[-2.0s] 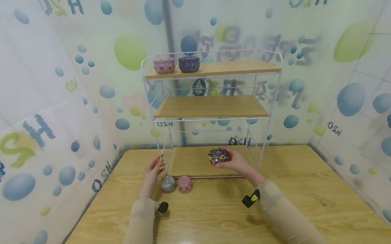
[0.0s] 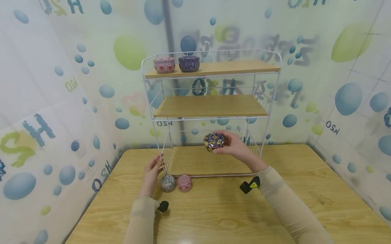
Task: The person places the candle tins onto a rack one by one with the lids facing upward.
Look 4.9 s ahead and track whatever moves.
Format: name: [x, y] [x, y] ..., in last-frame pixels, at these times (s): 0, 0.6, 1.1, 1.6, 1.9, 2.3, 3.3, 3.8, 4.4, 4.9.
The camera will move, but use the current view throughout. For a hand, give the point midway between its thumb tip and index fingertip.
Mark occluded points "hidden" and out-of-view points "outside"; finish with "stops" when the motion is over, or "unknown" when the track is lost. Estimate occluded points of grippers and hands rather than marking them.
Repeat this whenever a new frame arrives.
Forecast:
blue and yellow patterned candle tin: [214, 142] [213, 138] [214, 131] [215, 124] [215, 120] [216, 110] [217, 94] [219, 87] [219, 77] [220, 67]
right hand: [209, 142] [209, 137] [209, 131] [210, 124] [211, 120] [211, 109] [213, 93] [215, 85] [214, 75] [214, 65]

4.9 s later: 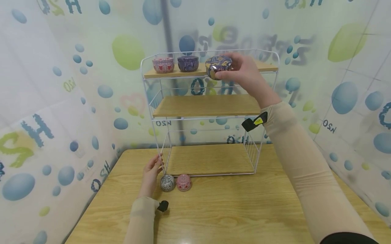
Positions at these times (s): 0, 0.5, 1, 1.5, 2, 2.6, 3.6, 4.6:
blue and yellow patterned candle tin: [219, 67] [219, 62] [220, 57] [217, 59] [217, 60] stops
right hand: [213, 65] [213, 60] [214, 55] [210, 58] [208, 60] [213, 66] [214, 65] [214, 58]

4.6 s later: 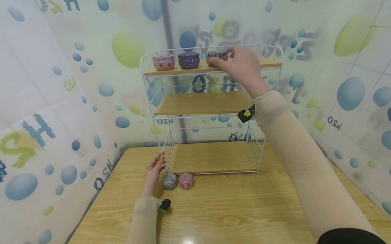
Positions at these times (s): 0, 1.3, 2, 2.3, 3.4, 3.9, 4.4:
right hand: [216, 54] [213, 98] [202, 129] [194, 146] [184, 174] [182, 176] [180, 179]

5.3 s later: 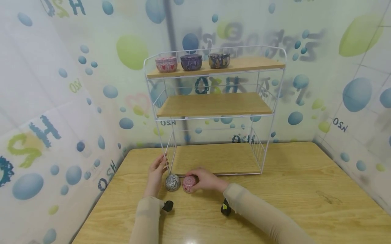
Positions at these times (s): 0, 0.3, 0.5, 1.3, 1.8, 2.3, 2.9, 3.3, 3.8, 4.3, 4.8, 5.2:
pink heart-patterned candle tin: [190, 184] [190, 184] [190, 184] [190, 183] [190, 183] [190, 180] [189, 175] [189, 173] [189, 170] [189, 168] stops
right hand: [184, 183] [184, 184] [184, 184] [184, 185] [185, 184] [185, 180] [185, 175] [185, 173] [185, 170] [185, 168] stops

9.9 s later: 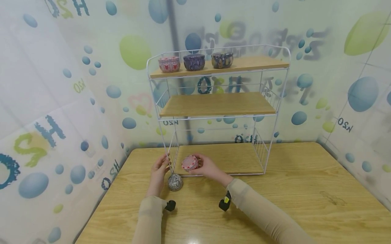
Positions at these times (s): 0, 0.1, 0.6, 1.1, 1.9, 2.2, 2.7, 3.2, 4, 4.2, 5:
pink heart-patterned candle tin: [190, 163] [190, 163] [191, 161] [193, 160] [200, 160] [203, 157] [207, 154] [209, 149] [217, 139] [217, 137] [222, 126]
right hand: [187, 164] [187, 164] [188, 162] [190, 161] [196, 160] [200, 158] [203, 155] [206, 150] [213, 140] [215, 138] [220, 126]

